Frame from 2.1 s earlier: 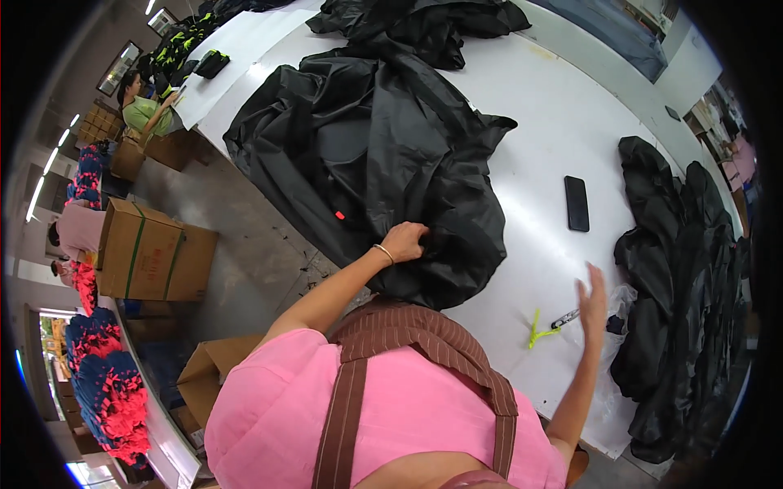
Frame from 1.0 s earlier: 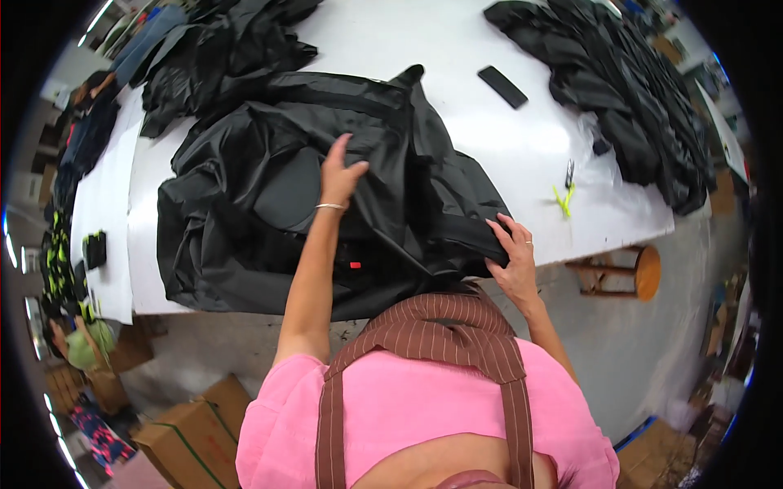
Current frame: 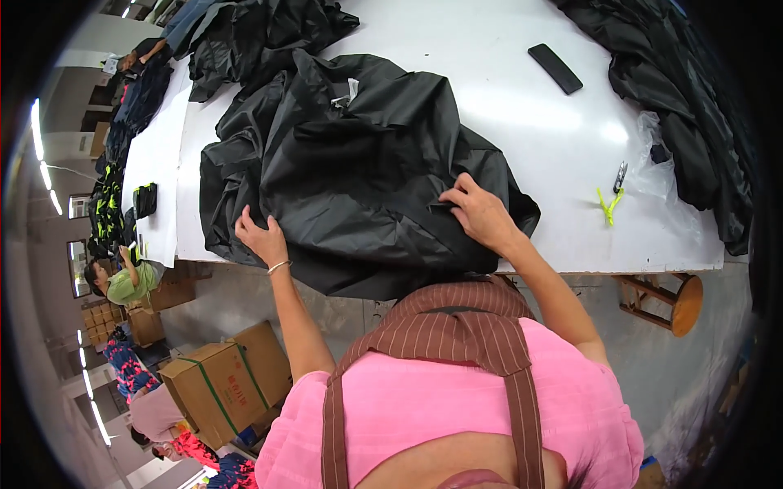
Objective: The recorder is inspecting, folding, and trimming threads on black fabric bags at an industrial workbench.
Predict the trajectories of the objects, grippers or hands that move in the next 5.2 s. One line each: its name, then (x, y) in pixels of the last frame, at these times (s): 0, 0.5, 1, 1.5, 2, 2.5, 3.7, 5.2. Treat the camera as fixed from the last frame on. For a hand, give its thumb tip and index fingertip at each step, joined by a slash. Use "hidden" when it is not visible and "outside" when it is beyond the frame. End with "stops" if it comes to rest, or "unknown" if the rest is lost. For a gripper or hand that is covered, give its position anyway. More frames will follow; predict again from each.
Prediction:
black fabric bag: (361, 177) (363, 182) (355, 184) (352, 191) (352, 187) (360, 190) (371, 201) (328, 174)
left hand: (263, 216)/(245, 208) (326, 150)/(317, 127) (312, 189)/(313, 175) (272, 176)/(276, 169) (422, 231)/(419, 227) (274, 224)/(274, 230) (233, 251)/(235, 252) (267, 177)/(247, 178)
right hand: (453, 209)/(443, 199) (473, 222)/(466, 218) (478, 225)/(471, 220) (498, 220)/(489, 213) (487, 227)/(477, 221) (518, 221)/(513, 206) (542, 160)/(538, 167) (475, 153)/(470, 145)

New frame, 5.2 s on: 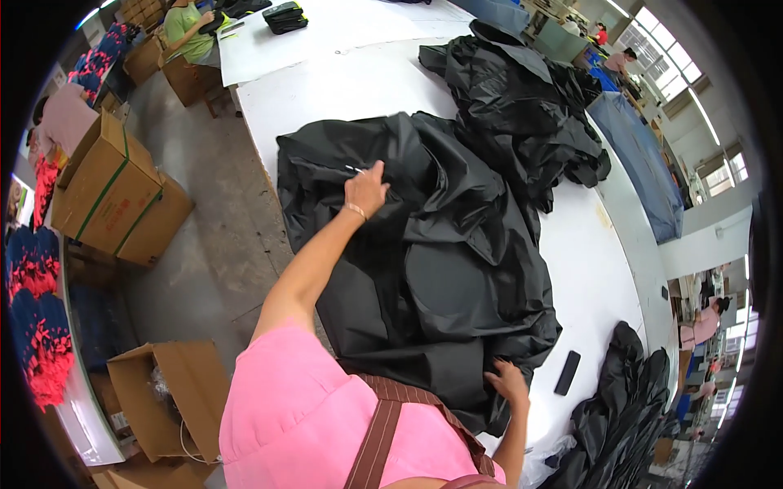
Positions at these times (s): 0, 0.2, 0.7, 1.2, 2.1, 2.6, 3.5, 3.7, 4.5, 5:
black fabric bag: (422, 263) (417, 263) (406, 255) (423, 264) (408, 272) (410, 275) (413, 268) (417, 269) (424, 291) (425, 308)
left hand: (389, 191)/(381, 168) (402, 234)/(406, 207) (405, 239)/(406, 227) (402, 242)/(394, 219) (367, 241)/(363, 210) (339, 235)/(334, 192) (341, 254)/(330, 196) (320, 240)/(299, 185) (360, 267)/(381, 256) (348, 291)/(368, 281)
right hand: (492, 370)/(494, 362) (519, 306)/(519, 295) (440, 231)/(442, 219) (460, 261)/(466, 247) (464, 274)/(472, 259) (480, 279)/(486, 262) (465, 290)/(465, 279) (478, 290)/(486, 276) (489, 286)/(496, 273) (386, 306)/(403, 282)

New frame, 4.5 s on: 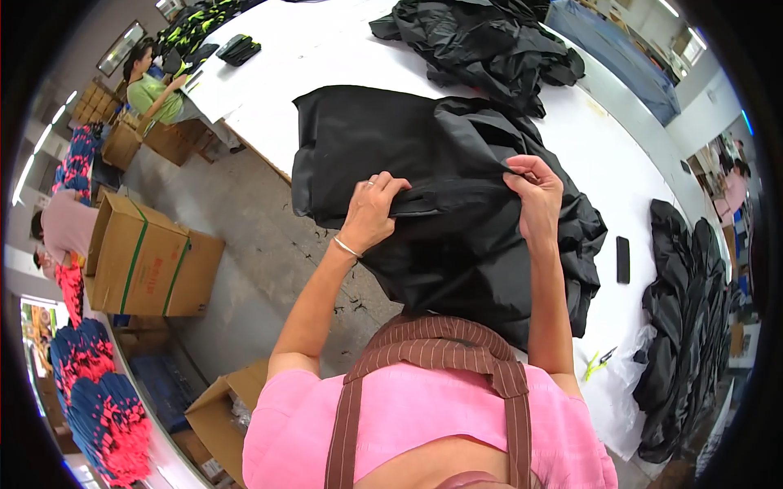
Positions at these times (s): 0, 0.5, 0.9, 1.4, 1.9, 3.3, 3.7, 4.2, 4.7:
black fabric bag: (453, 202) (459, 211) (468, 215) (464, 214) (465, 180) (459, 199) (466, 203) (474, 205) (472, 209)
left hand: (391, 207)/(405, 188) (387, 224)/(400, 206) (385, 239)/(401, 219) (399, 282)/(413, 264) (356, 272)/(354, 241) (390, 239)/(408, 207) (375, 224)/(398, 189) (372, 247)/(395, 212) (367, 250)/(394, 216)
right hand: (506, 175)/(506, 161) (424, 221)/(430, 192) (419, 230)/(422, 198) (450, 155)/(453, 138) (578, 64)/(573, 65) (412, 233)/(421, 208) (496, 231)/(504, 211) (400, 239)/(406, 219) (414, 225)/(432, 206)

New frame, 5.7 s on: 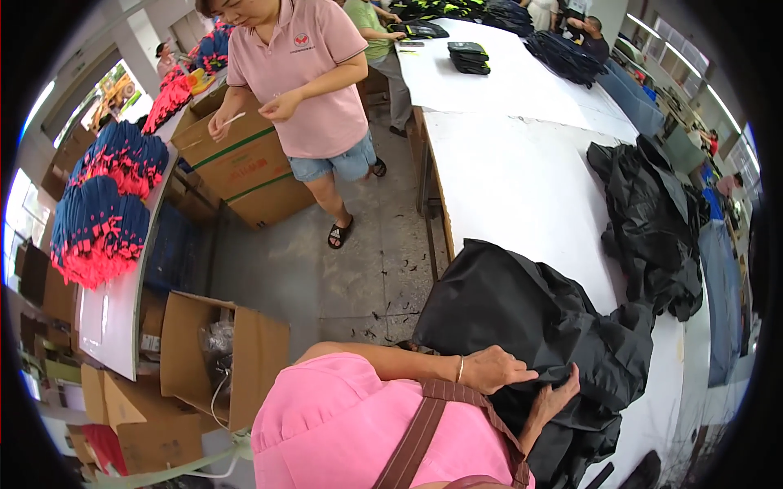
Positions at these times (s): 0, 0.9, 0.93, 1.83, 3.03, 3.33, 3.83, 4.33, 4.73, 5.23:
black fabric bag: (538, 342) (550, 353) (552, 351) (562, 404) (554, 379) stops
thread snips with neon yellow ribbon: outside outside outside outside (579, 466) (589, 372) (586, 369) (576, 380) stops
left hand: (504, 379)/(533, 372) (500, 373)/(527, 373) (495, 369)/(526, 372) (495, 383)/(507, 382) (578, 332)/(575, 327) (579, 334)/(574, 333) (577, 340)/(571, 340) (572, 348)/(577, 340) stops
right hand: (550, 378)/(575, 363) (556, 387)/(584, 367) (553, 388)/(582, 368) (569, 455)/(574, 450) (588, 464)/(596, 457) (580, 373)/(589, 366) (577, 367)/(584, 362) (568, 380)/(576, 376) (568, 377)/(577, 374) (565, 374)/(571, 370)

